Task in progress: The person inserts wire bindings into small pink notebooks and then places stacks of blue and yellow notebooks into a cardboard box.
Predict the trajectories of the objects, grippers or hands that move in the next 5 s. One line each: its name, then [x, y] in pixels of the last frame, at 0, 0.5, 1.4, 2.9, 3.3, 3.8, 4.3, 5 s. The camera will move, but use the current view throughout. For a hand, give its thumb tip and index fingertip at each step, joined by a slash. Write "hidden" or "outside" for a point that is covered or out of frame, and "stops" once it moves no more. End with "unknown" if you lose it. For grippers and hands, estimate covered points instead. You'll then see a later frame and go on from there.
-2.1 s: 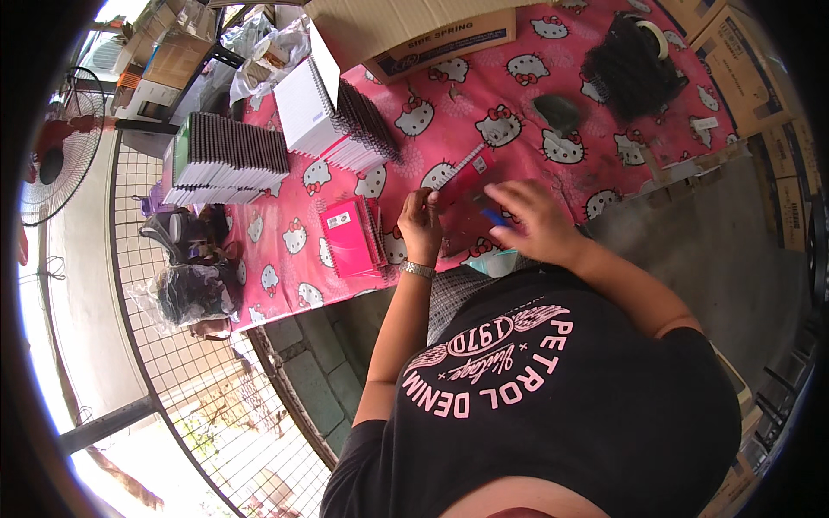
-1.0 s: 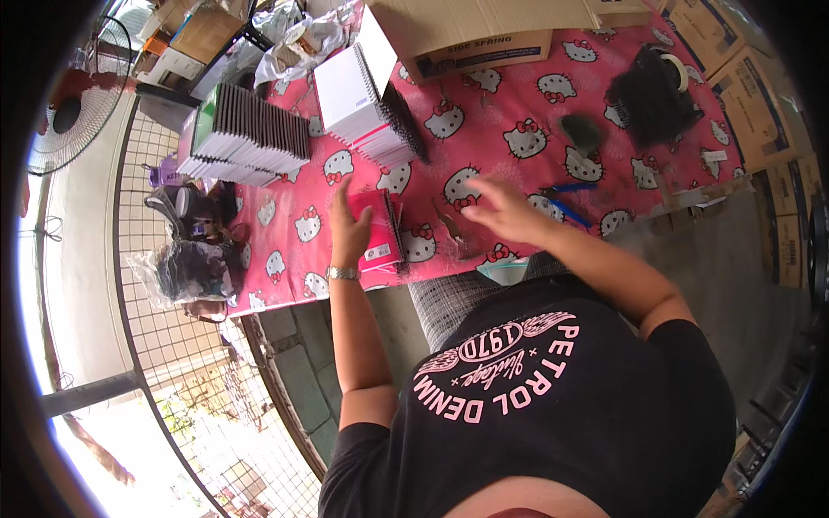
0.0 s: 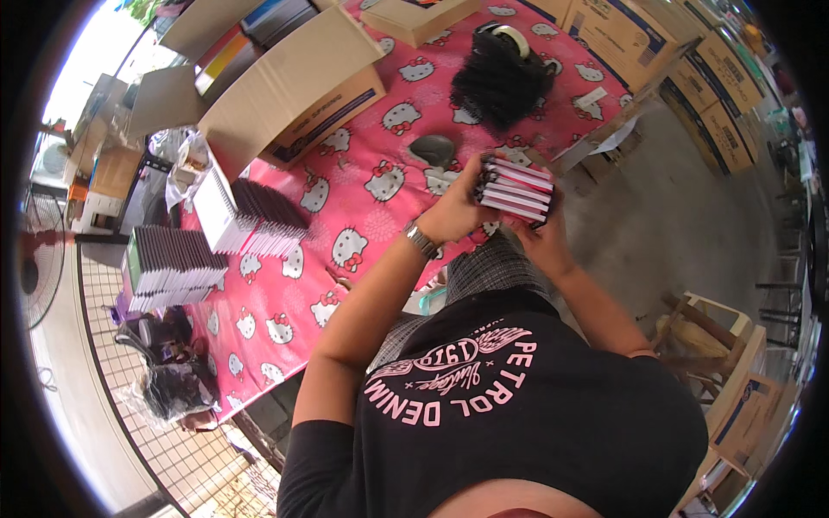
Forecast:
small stack of pink spiral notebooks: [516, 190] [522, 185] [212, 173] hidden hidden hidden hidden hidden
small stack of blue notebooks: hidden hidden [268, 7] [268, 7] [268, 7] [278, 6] outside [285, 87]
left hand: [499, 219]/[502, 153] [497, 212]/[504, 159] [243, 218]/[226, 220] [242, 110]/[227, 89] [295, 131]/[265, 76] [294, 129]/[270, 80] [202, 45]/[212, 51] [273, 127]/[325, 110]
right hand: [501, 220]/[533, 174] [499, 217]/[541, 179] [265, 144]/[273, 129] outside [324, 10]/[319, 18] [297, 3]/[315, 25] outside [378, 37]/[359, 60]

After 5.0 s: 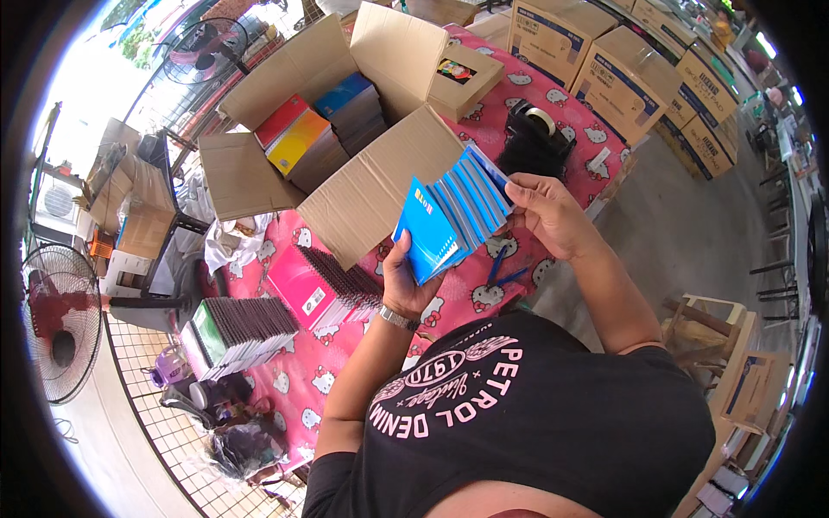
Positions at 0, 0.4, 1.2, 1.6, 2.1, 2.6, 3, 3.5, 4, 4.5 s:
small stack of blue notebooks: [448, 215] [441, 272] [426, 335] [452, 310] stops
tall stack of blue notebooks: [351, 109] [351, 109] [351, 109] [351, 109] [351, 109] [354, 108] [354, 111] [354, 107] [348, 70] [323, 28]
left hand: [404, 231]/[428, 208] [416, 275]/[424, 266] [411, 314]/[402, 307] [450, 313]/[413, 310] [334, 266]/[325, 239] [337, 101]/[333, 92] [340, 120]/[335, 107] [331, 109]/[335, 104] [334, 75]/[336, 62] outside
right hand: [512, 181]/[491, 192] [511, 182]/[502, 178] [405, 319]/[402, 315] [371, 71]/[376, 80] [261, 106]/[257, 109] [352, 117]/[344, 118] [355, 115]/[345, 116] [360, 113]/[347, 112] [365, 84]/[345, 77] [372, 25]/[334, 25]

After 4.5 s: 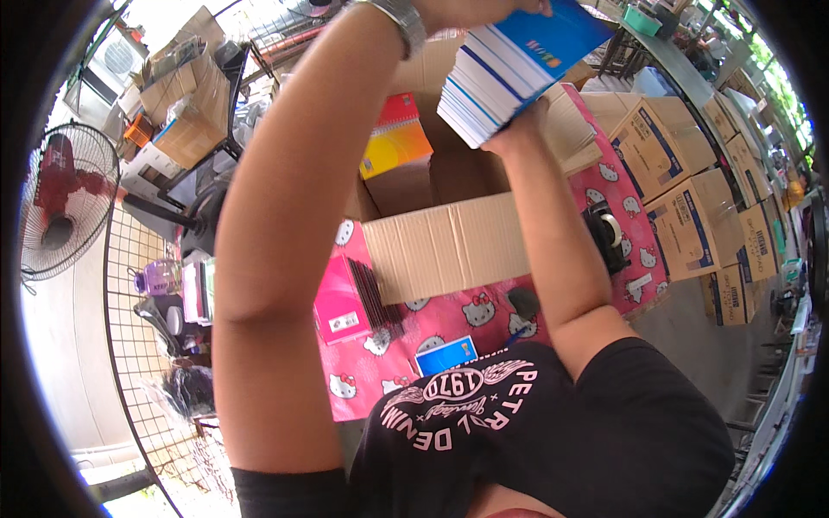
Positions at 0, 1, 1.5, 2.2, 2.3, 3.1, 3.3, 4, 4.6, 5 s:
tall stack of blue notebooks: [516, 67] [483, 382] [448, 381] [459, 391] [466, 390] [471, 408] stops
blue notebook: hidden hidden hidden hidden hidden [465, 364] [474, 364] [471, 371] [459, 380] [462, 375]
black wire binding coil: hidden hidden hidden hidden hidden hidden [565, 280] [492, 343] [506, 348] [516, 373]
left hand: [549, 31]/[554, 18] [497, 389]/[486, 377] [466, 371]/[447, 372] [470, 370]/[453, 364] [474, 362]/[459, 353] [454, 364]/[458, 348] [460, 359]/[462, 348] [480, 359]/[476, 354] [494, 368]/[496, 359] [502, 374]/[502, 365]
right hand: [544, 77]/[509, 53] [450, 340]/[452, 337] [434, 323]/[441, 316] [439, 321]/[446, 311] [438, 299]/[443, 289] [557, 265]/[559, 258] [564, 266]/[561, 255] [516, 348]/[509, 342] [511, 357]/[505, 335] [533, 305]/[524, 294]

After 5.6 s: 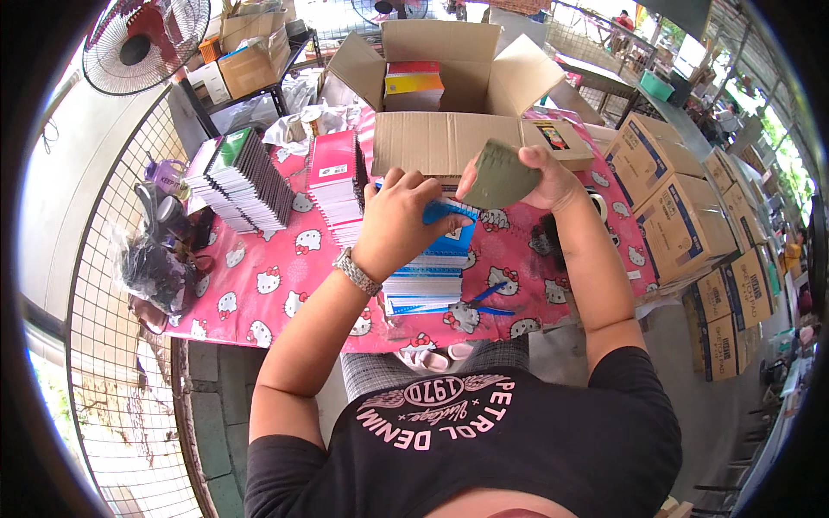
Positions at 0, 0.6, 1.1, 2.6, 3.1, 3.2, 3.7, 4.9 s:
blue-handled pliers: [488, 302] [488, 302] [488, 302] [451, 247] [509, 238] [500, 271] [490, 295] [490, 295]
gray-green stone: [499, 176] [476, 163] [439, 183] hidden [483, 242] stops
blue notebook: [434, 225] [424, 226] [422, 227] [418, 182] [300, 228] [295, 290] [295, 303] [295, 303]
black wire binding coil: [460, 207] [444, 201] [443, 205] [426, 171] hidden hidden hidden hidden
left hand: [458, 226]/[439, 198] [415, 210]/[402, 191] [415, 213]/[406, 191] [394, 231]/[391, 204] [282, 275]/[276, 269] [283, 307]/[276, 306] [416, 263]/[421, 244] [455, 223]/[454, 208]
right hand: [493, 175]/[460, 186] [473, 174]/[439, 175] [452, 184]/[422, 181] [442, 267]/[441, 221] [489, 263]/[495, 236] [487, 282]/[496, 265] [532, 246]/[535, 243] [484, 228]/[481, 205]

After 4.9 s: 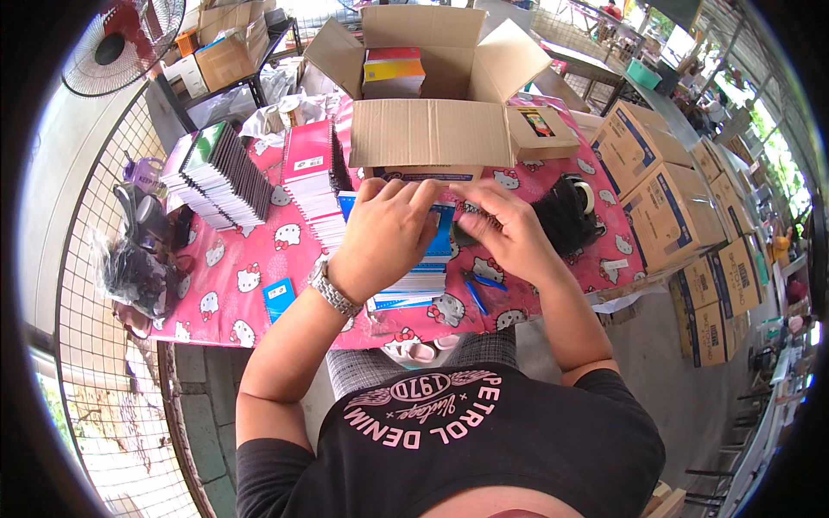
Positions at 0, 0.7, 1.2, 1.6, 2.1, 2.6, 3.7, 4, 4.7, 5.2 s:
gray-green stone: [464, 234] [455, 213] [445, 186] [418, 177] [426, 162] [470, 248] [476, 251] stops
blue notebook: [414, 227] [410, 232] [417, 228] [409, 226] [407, 223] [406, 211] [389, 207] [378, 168] [295, 318] [282, 300]
black wire binding coil: [469, 207] [471, 223] [443, 205] [427, 201] [420, 196] [423, 171] [374, 194] [391, 143] hidden hidden
left hand: [436, 216]/[435, 200] [428, 223]/[402, 203] [424, 222]/[404, 200] [387, 211]/[377, 188] [381, 208]/[373, 189] [375, 192]/[368, 192] [377, 205]/[375, 189] [367, 202]/[365, 173] [283, 264]/[276, 250] [405, 264]/[412, 252]
right hand: [467, 220]/[463, 196] [453, 215]/[458, 205] [477, 194]/[439, 190] [452, 175]/[413, 179] [444, 164]/[399, 165] [467, 237]/[475, 219] [386, 187]/[390, 181] [382, 200]/[391, 196] [519, 233]/[523, 232] [522, 205]/[520, 196]

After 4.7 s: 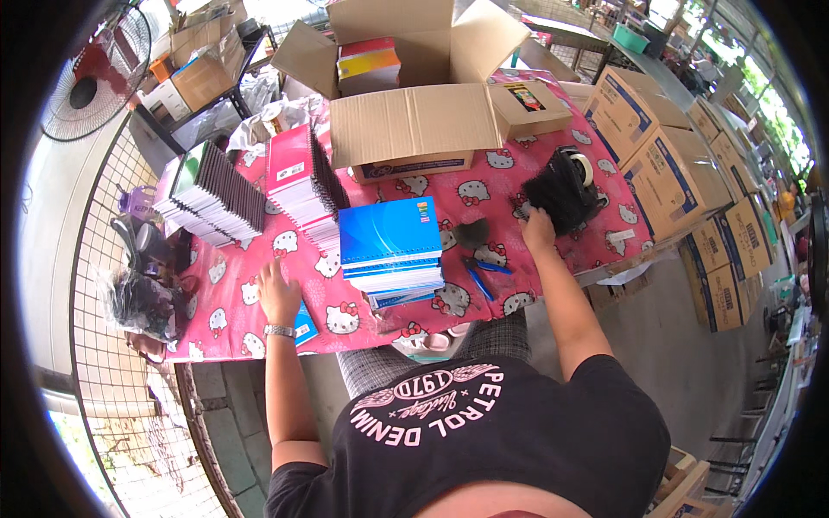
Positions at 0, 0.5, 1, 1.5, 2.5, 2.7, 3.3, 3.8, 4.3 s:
gray-green stone: [470, 233] [470, 233] [470, 233] [470, 233] [458, 234] [467, 231] [423, 206] [431, 177] [385, 191]
blue notebook: [302, 324] [283, 312] stops
blue notebook: [389, 228] [402, 227] [407, 220] [407, 223] [391, 226] [402, 223] [413, 220] stops
black wire binding coil: hidden hidden [447, 183] [453, 195] [443, 216] [448, 217] [425, 207] [408, 204] [411, 198]
left hand: [285, 272]/[277, 258] [401, 261]/[407, 248] [404, 200]/[401, 190] [415, 206]/[407, 199] [426, 228]/[421, 208] [436, 223]/[433, 203] [424, 224]/[400, 203] [379, 220]/[363, 200] [384, 213]/[371, 193]
right hand: [521, 214]/[526, 212] [520, 186]/[518, 176] [451, 193]/[443, 177] [457, 200]/[441, 188] [456, 233]/[471, 214] [464, 237]/[475, 211] [478, 190]/[425, 187] [451, 193]/[409, 182] [418, 186]/[389, 173]

